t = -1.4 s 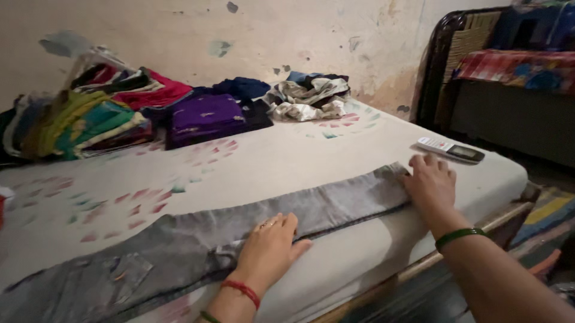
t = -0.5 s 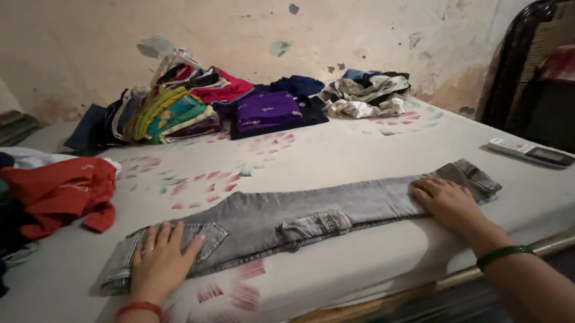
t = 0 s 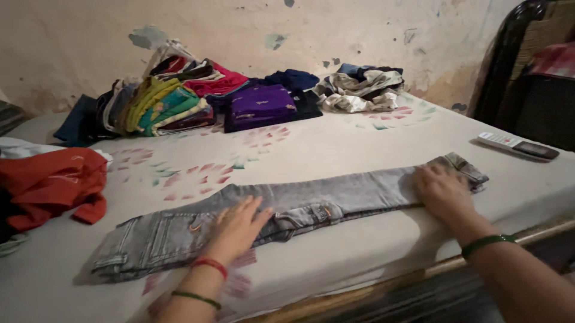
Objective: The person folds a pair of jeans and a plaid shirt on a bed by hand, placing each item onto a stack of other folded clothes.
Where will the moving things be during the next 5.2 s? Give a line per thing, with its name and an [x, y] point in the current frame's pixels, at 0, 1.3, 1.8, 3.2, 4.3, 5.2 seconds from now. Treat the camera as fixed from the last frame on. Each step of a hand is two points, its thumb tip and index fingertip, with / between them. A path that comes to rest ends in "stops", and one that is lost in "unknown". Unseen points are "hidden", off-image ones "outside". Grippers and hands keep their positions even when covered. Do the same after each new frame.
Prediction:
grey denim jeans: [287, 208] [276, 212] [254, 211] [236, 216] [274, 210] [292, 205]
left hand: [267, 213]/[255, 197] [380, 216]/[363, 182] [374, 212]/[364, 197] [268, 188]/[266, 184] [147, 225]/[154, 228] [265, 133]/[254, 130]
right hand: [417, 181]/[420, 169] [456, 161]/[458, 168] [342, 146]/[350, 132] [296, 201]/[291, 193] [246, 172]/[248, 176] [284, 176]/[284, 165]

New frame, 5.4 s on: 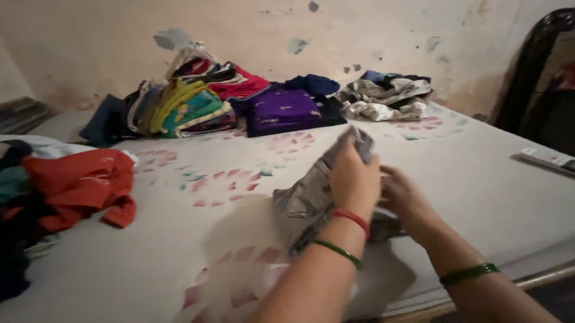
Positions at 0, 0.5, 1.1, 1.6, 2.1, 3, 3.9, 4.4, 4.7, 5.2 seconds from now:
grey denim jeans: [328, 193] [368, 207] [376, 207] [370, 214] [374, 222] [361, 218] [328, 149] [289, 108] [277, 88] [253, 76]
left hand: [375, 153]/[352, 137] [374, 188]/[371, 178] [374, 215]/[367, 201] [337, 210]/[327, 198] [316, 214]/[292, 202] [328, 225]/[309, 200] [308, 180]/[294, 163] [279, 140]/[269, 125] [267, 119]/[256, 106] [255, 133]/[241, 124]
right hand: [375, 189]/[363, 184] [394, 193]/[402, 188] [405, 197]/[401, 192] [413, 205]/[421, 197] [422, 217]/[419, 191] [409, 206]/[401, 199] [379, 160]/[374, 157] [335, 128]/[333, 124] [315, 106]/[316, 102] [311, 121]/[325, 112]

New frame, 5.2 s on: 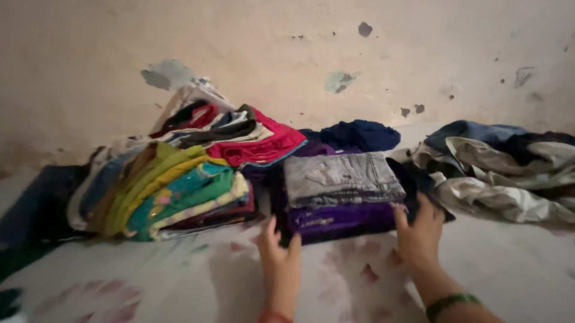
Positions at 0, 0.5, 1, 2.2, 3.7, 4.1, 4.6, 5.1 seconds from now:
left hand: [297, 236]/[272, 219] [314, 297]/[304, 280] outside unknown
right hand: [396, 212]/[420, 195] [349, 279]/[358, 256] outside unknown

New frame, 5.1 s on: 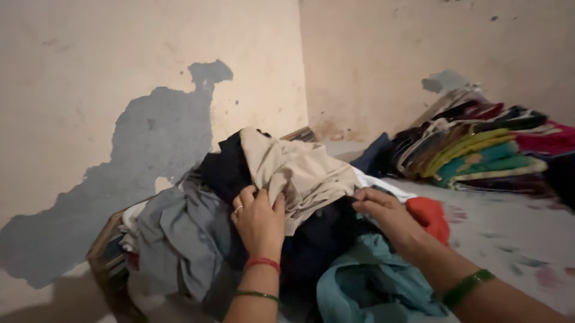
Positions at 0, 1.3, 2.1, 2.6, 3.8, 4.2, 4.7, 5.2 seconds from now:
dark grey plaid shirt: hidden hidden hidden [388, 181] outside outside outside outside
beige garment: [296, 179] [285, 217] stops
navy blue garment: [319, 238] [329, 250] [278, 265] [327, 267] outside stops
red-orange printed garment: [429, 218] [429, 218] [429, 218] [429, 218] [444, 231] [420, 232] [427, 238] [427, 238]
left hand: [282, 194]/[266, 190] [302, 189]/[285, 184] [215, 200]/[220, 201] [289, 196]/[280, 190] [512, 319]/[481, 267] [405, 258]/[407, 239] outside outside/[551, 321]
right hand: [355, 206]/[353, 205] [369, 308]/[381, 301] [364, 264]/[361, 247] [427, 102]/[422, 100] outside outside outside outside

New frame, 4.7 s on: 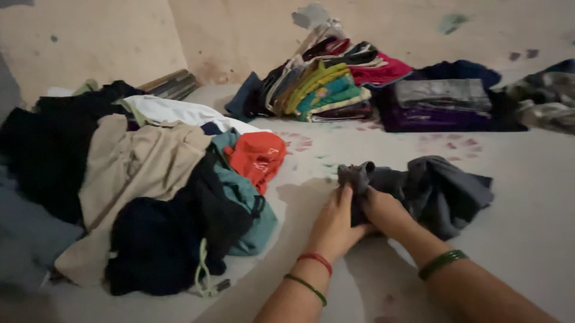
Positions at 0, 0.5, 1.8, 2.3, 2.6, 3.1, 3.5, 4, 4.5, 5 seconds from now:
dark grey plaid shirt: [418, 193] [391, 195] [380, 171] [388, 177] [385, 175] [393, 180] [377, 183] [382, 178] [386, 176] [400, 177]
left hand: [371, 226]/[348, 180] [343, 204]/[334, 202] [393, 189]/[391, 184] [439, 205]/[428, 191] [366, 191]/[362, 182] [363, 172]/[359, 156] [470, 195]/[451, 163] [442, 175]/[440, 159] [454, 179]/[453, 159] [462, 172]/[459, 149]
right hand: [364, 196]/[363, 193] [449, 197]/[465, 208] [454, 198]/[455, 180] [499, 176]/[492, 165] [479, 183]/[495, 158] [482, 177]/[470, 171] [479, 176]/[469, 163] [460, 188]/[483, 147] [500, 169]/[503, 156] [497, 161]/[484, 150]

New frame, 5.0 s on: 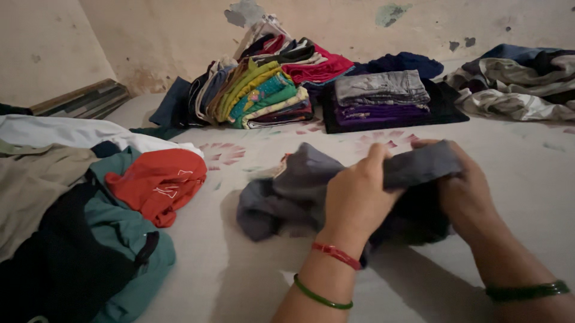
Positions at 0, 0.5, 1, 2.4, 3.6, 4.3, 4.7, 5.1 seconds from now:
dark grey plaid shirt: [323, 193] [379, 207] [393, 214] [393, 219] [396, 214] [426, 186] [397, 176] [416, 176]
left hand: [389, 183]/[383, 155] [360, 171]/[365, 148] [373, 182]/[377, 161] [374, 167]/[381, 151] [363, 157]/[353, 149] [370, 189]/[362, 174] [321, 150]/[328, 137] [407, 186]/[379, 165]
right hand: [430, 164]/[416, 150] [399, 193]/[408, 161] [425, 177]/[422, 142] [411, 188]/[402, 162] [462, 150]/[475, 135] [541, 140]/[542, 136] [480, 140]/[510, 117] [468, 151]/[456, 146]

